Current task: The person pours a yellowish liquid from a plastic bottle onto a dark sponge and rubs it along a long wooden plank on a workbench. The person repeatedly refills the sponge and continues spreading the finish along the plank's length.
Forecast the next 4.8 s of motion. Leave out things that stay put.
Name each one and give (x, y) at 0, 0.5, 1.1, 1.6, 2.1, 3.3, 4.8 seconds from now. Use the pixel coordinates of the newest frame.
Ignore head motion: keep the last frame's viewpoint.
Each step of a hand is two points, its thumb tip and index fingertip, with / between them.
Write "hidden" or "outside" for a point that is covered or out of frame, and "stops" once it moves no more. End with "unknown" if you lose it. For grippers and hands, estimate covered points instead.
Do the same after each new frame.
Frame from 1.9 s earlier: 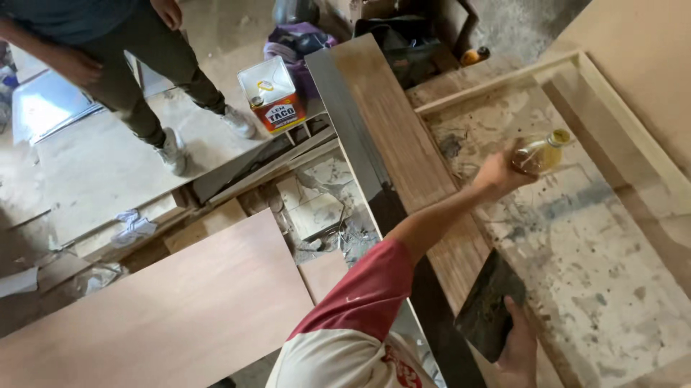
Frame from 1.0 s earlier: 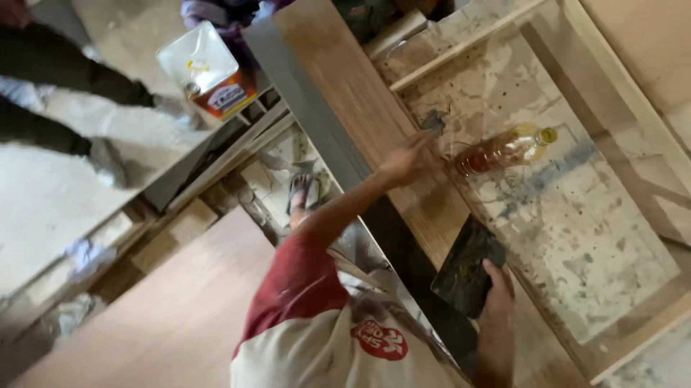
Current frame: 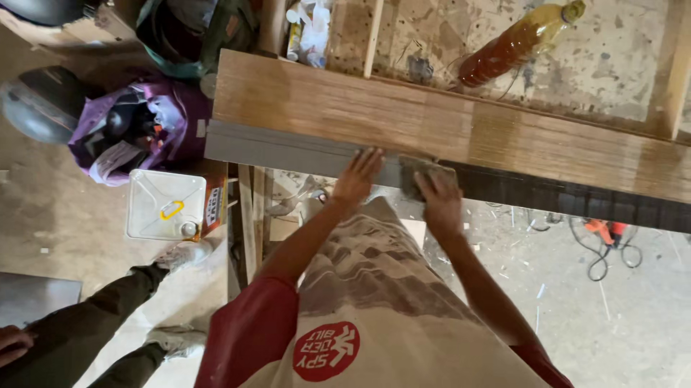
dark rectangular sponge pad: (425, 178) (425, 176) (423, 184) (420, 199) (394, 177) (365, 172) (324, 158)
left hand: (370, 180)/(385, 158) (367, 183)/(386, 158) (366, 182)/(387, 162) (365, 178)/(384, 159) (336, 177)/(347, 150) (310, 153)/(319, 135) (264, 155)/(270, 132)
right hand: (427, 194)/(415, 179) (427, 196)/(410, 170) (428, 204)/(410, 178) (427, 213)/(408, 190) (398, 195)/(382, 170) (367, 194)/(352, 165) (325, 181)/(309, 151)

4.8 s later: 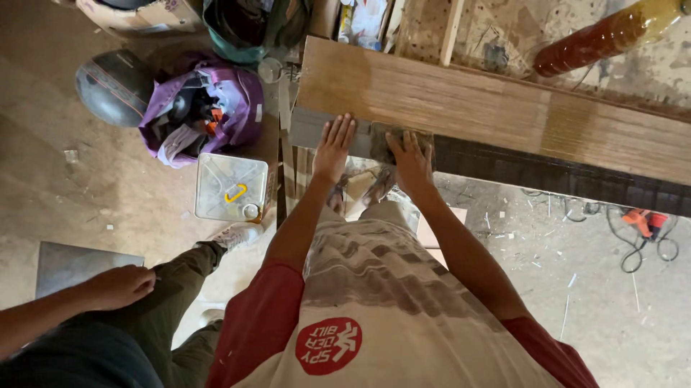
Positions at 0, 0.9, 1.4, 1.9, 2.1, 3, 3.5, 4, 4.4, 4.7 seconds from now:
dark rectangular sponge pad: (402, 145) (370, 150) (372, 153) (349, 157) (355, 145) (342, 136) (343, 139) (330, 173) (323, 139) (356, 124)
left hand: (344, 141)/(355, 119) (309, 133)/(319, 109) (304, 138)/(317, 111) (306, 133)/(295, 112) (304, 113)/(301, 135) (302, 111)/(297, 130) (300, 113)/(296, 131) (304, 115)/(298, 131) (298, 120)/(300, 129) (291, 122)/(294, 128)
right hand: (400, 168)/(387, 138) (369, 167)/(357, 139) (371, 174)/(358, 143) (363, 184)/(354, 161) (356, 169)/(342, 137) (344, 164)/(333, 135) (345, 162)/(329, 132) (338, 184)/(335, 161) (329, 167)/(323, 136) (351, 148)/(360, 134)

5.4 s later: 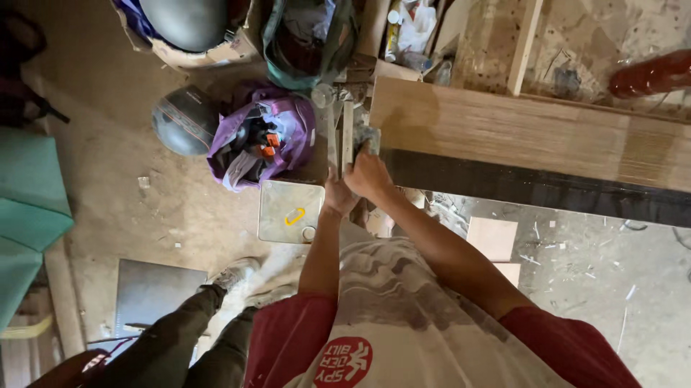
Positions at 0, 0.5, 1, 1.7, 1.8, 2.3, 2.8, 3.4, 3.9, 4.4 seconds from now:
dark rectangular sponge pad: (366, 141) (349, 134) (373, 157) (357, 130) (342, 137) (378, 159) (336, 170) (377, 166) (367, 175) (381, 169)
left hand: (330, 165)/(355, 173) (325, 166)/(350, 173) (329, 165)/(355, 169) (329, 170)/(354, 171) (328, 169)/(351, 170) (326, 169)/(357, 167) (320, 184)/(343, 172) (325, 164)/(351, 171) (318, 171)/(346, 169) (321, 163)/(351, 162)
right hand: (350, 165)/(368, 153) (334, 159)/(353, 141) (378, 175)/(387, 173) (344, 158)/(361, 142) (336, 162)/(349, 145) (382, 184)/(392, 179) (347, 199)/(355, 198) (381, 196)/(384, 176) (376, 204)/(378, 192) (380, 189)/(372, 168)

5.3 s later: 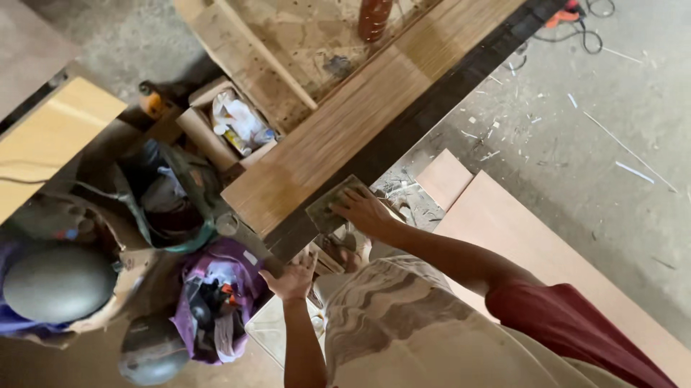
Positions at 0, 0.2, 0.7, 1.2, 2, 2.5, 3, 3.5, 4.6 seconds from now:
dark rectangular sponge pad: (337, 204) (355, 214) (413, 148) (436, 140) outside outside outside outside outside
left hand: (258, 269)/(278, 248) (260, 268)/(277, 248) (338, 230)/(343, 218) (375, 185)/(372, 189) (416, 136)/(421, 138) (390, 70)/(385, 71) (388, 77)/(380, 67) (391, 75)/(381, 60) outside
right hand: (351, 219)/(334, 211) (364, 228)/(348, 219) (429, 156)/(411, 149) (452, 150)/(435, 138) outside outside outside outside outside

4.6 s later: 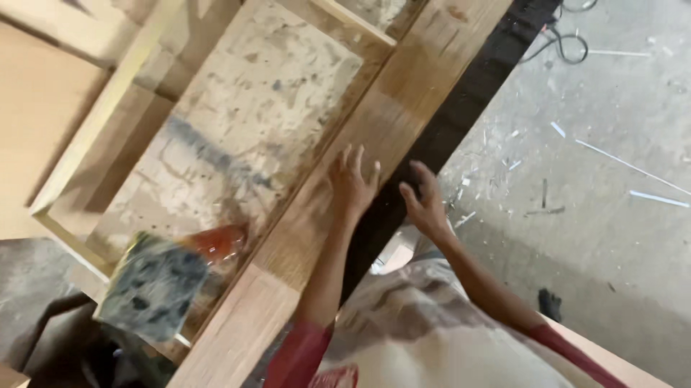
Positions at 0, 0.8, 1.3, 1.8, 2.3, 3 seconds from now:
long wooden plank with dark edge strip: (369, 185) (419, 112) (416, 109) (429, 88) (511, 42) outside
left hand: (377, 170)/(361, 153) (373, 88)/(365, 94) (368, 80)/(364, 92) (371, 74)/(368, 85) (429, 39)/(420, 49) outside
right hand: (402, 188)/(412, 168) (455, 149)/(450, 151) (463, 147)/(454, 155) (494, 119)/(465, 129) (572, 90)/(534, 101) outside

